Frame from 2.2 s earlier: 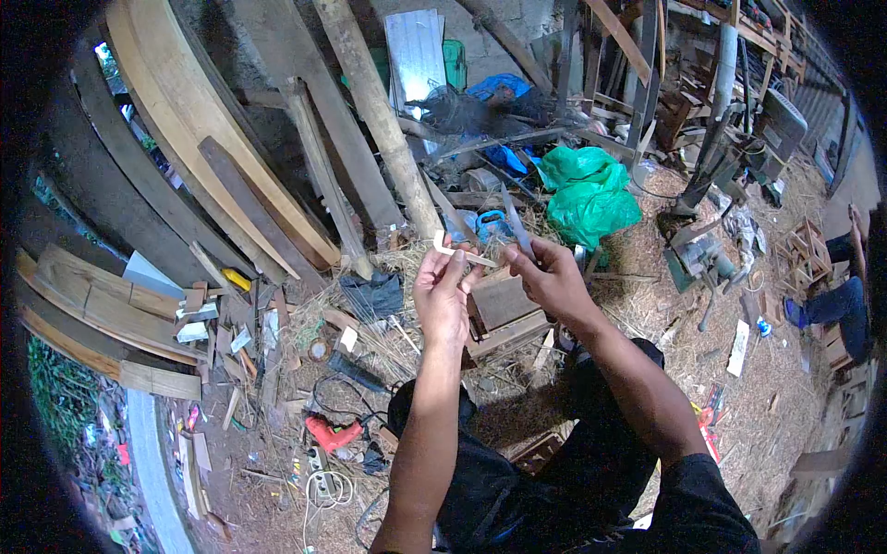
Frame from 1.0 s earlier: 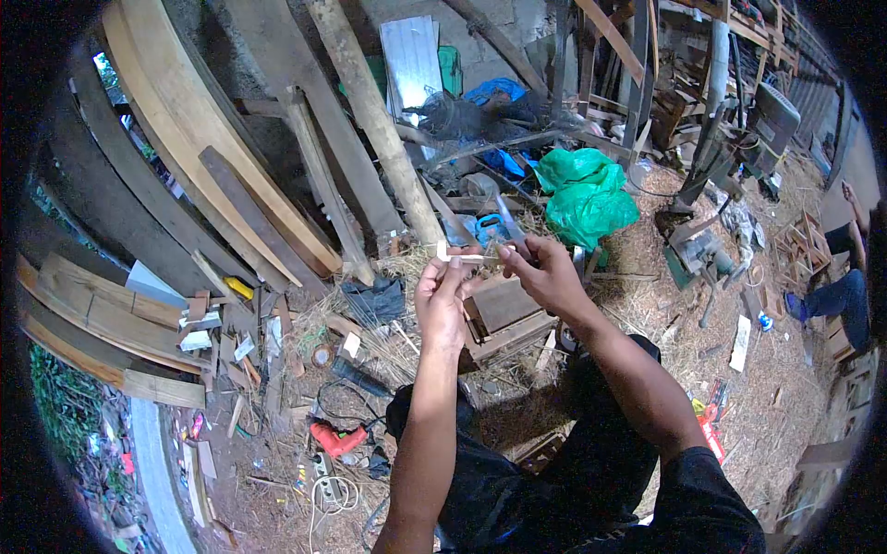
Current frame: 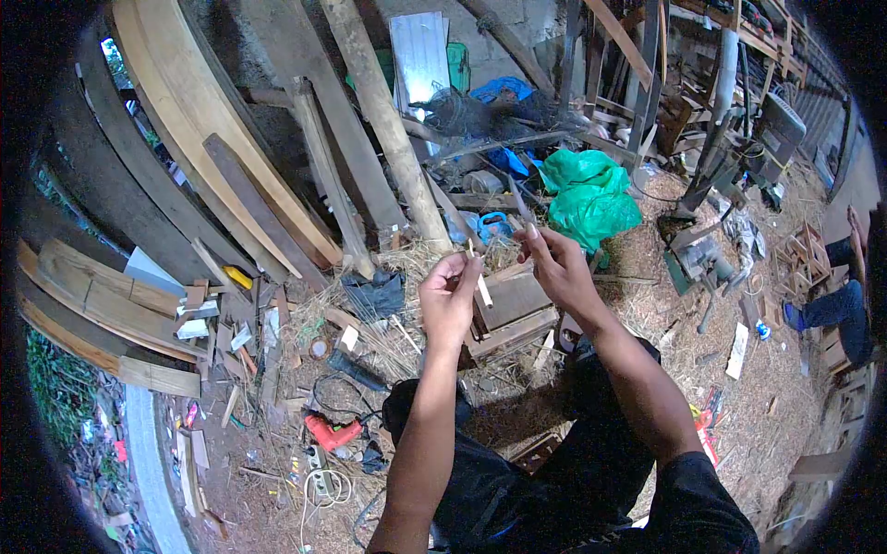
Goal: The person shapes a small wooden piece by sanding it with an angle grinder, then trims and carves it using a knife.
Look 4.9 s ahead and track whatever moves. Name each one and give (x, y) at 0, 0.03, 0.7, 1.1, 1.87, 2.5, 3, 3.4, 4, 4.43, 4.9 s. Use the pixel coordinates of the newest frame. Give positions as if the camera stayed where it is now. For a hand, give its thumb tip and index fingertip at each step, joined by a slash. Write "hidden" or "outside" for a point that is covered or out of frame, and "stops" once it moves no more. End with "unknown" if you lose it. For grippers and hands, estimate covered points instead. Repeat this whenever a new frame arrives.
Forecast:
small pale U-shaped wooden piece: (480, 277) (480, 277) (461, 281) (427, 298) (366, 379) (368, 408) (395, 369) (435, 346) (403, 374) (359, 399) (357, 381)
knife with a dark handle: (527, 216) (526, 216) (519, 235) (487, 258) (415, 330) (415, 372) (429, 334) (461, 319) (469, 318) stops
left hand: (475, 262)/(475, 256) (475, 261)/(476, 257) (454, 257)/(467, 255) (420, 280)/(429, 273) (363, 377)/(362, 373) (370, 403)/(371, 408) (397, 366)/(399, 367) (435, 344)/(435, 347) (403, 373)/(405, 376) (362, 392)/(362, 398) (365, 369)/(362, 382)
right hand: (529, 233)/(516, 239) (528, 233)/(515, 240) (518, 243)/(512, 251) (490, 281)/(490, 279) (412, 342)/(414, 331) (413, 379)/(412, 369) (427, 347)/(432, 337) (462, 333)/(465, 317) (469, 334)/(469, 321) (402, 370)/(402, 359) (393, 383)/(394, 381)

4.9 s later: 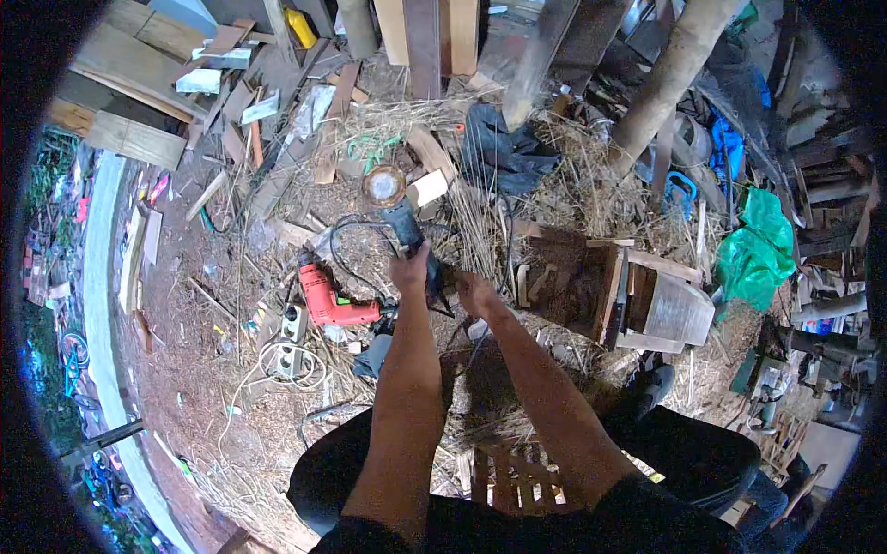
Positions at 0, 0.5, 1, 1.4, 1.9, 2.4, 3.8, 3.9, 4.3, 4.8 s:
small pale U-shaped wooden piece: (405, 251) (398, 247) (496, 270) (609, 333) (830, 355) (778, 376) (749, 401) (754, 406) (744, 371) (754, 362)
dark corded angle grinder: (407, 233) (402, 237) (519, 255) (644, 307) (840, 341) (791, 370) (769, 391) (770, 397) (783, 391) (796, 421)
left hand: (427, 243)/(408, 252) (424, 242)/(409, 252) (536, 293)/(502, 276) (633, 360)/(608, 322) (823, 374)/(813, 362) (792, 390)/(786, 355) (756, 422)/(748, 412) (758, 427)/(748, 418) (763, 370)/(762, 348) (778, 355)/(781, 320)
right hand: (457, 286)/(458, 281) (491, 292)/(493, 276) (544, 367)/(548, 320) (649, 386)/(660, 361) (695, 443)/(702, 385) (693, 505)/(717, 447) (786, 372)/(747, 359) (786, 369)/(752, 358) (808, 374)/(785, 361) (813, 402)/(808, 389)

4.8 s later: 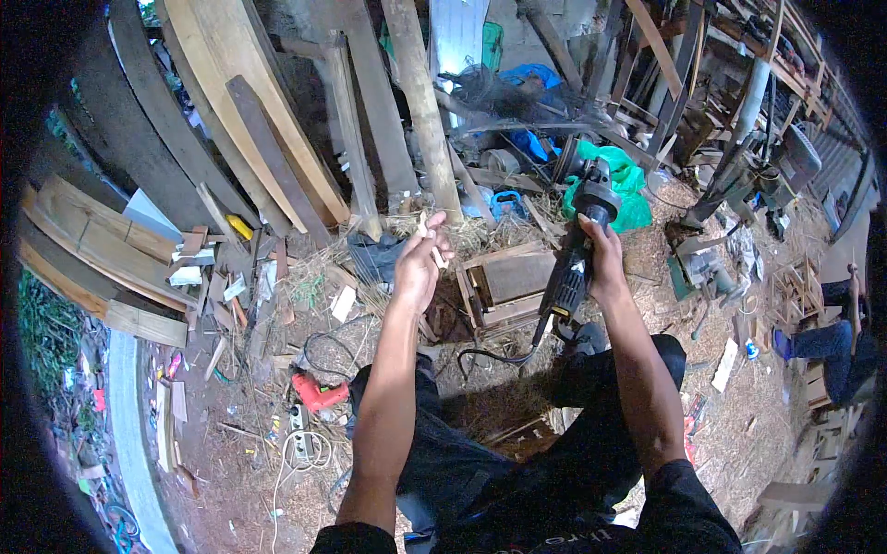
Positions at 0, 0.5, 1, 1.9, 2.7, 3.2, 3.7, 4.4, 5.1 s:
small pale U-shaped wooden piece: (432, 245) (437, 244) (449, 252) (471, 269) (439, 224) (449, 216) (459, 218) (457, 218) hidden
dark corded angle grinder: (581, 244) (583, 241) (577, 242) (564, 253) (559, 240) (576, 237) (579, 242) stops
left hand: (431, 231)/(445, 217) (423, 233)/(435, 226) (547, 325)/(542, 277) (459, 242)/(468, 239) (414, 230)/(417, 231) (426, 224)/(429, 223) (433, 223)/(438, 220) (432, 221)/(435, 220) (551, 306)/(536, 267)
right hand: (583, 219)/(581, 220) (586, 216)/(587, 218) (580, 207)/(577, 218) (562, 223)/(564, 234) (554, 214)/(552, 225) (573, 217)/(569, 223) (573, 218)/(574, 227) stops

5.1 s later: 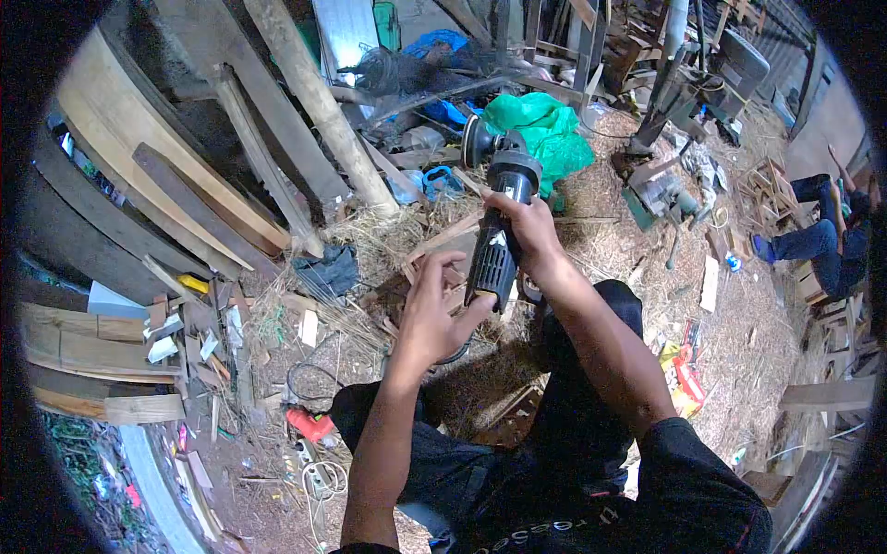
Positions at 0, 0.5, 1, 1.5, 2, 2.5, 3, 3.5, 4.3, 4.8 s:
small pale U-shaped wooden piece: hidden hidden hidden (424, 287) (424, 271) (411, 252) (402, 239) (414, 236) (443, 240) (448, 240)
dark corded angle grinder: (503, 219) (501, 219) (499, 219) (526, 211) (533, 211) (534, 211) (537, 224) (512, 221) (515, 243) (502, 255)
left hand: (485, 299)/(458, 260) (489, 314)/(468, 255) (502, 315)/(476, 263) (425, 271)/(438, 254) (420, 279)/(428, 255) (409, 255)/(406, 249) (401, 238)/(411, 236) (407, 223)/(403, 218) (439, 236)/(435, 230) (447, 240)/(443, 241)
right hand: (487, 193)/(496, 199) (486, 194)/(494, 195) (483, 211)/(501, 203) (513, 202)/(518, 200) (515, 200)/(525, 196) (514, 204)/(527, 197) (515, 221)/(526, 210) (497, 237)/(517, 214) (509, 266)/(523, 235) (502, 278)/(511, 241)

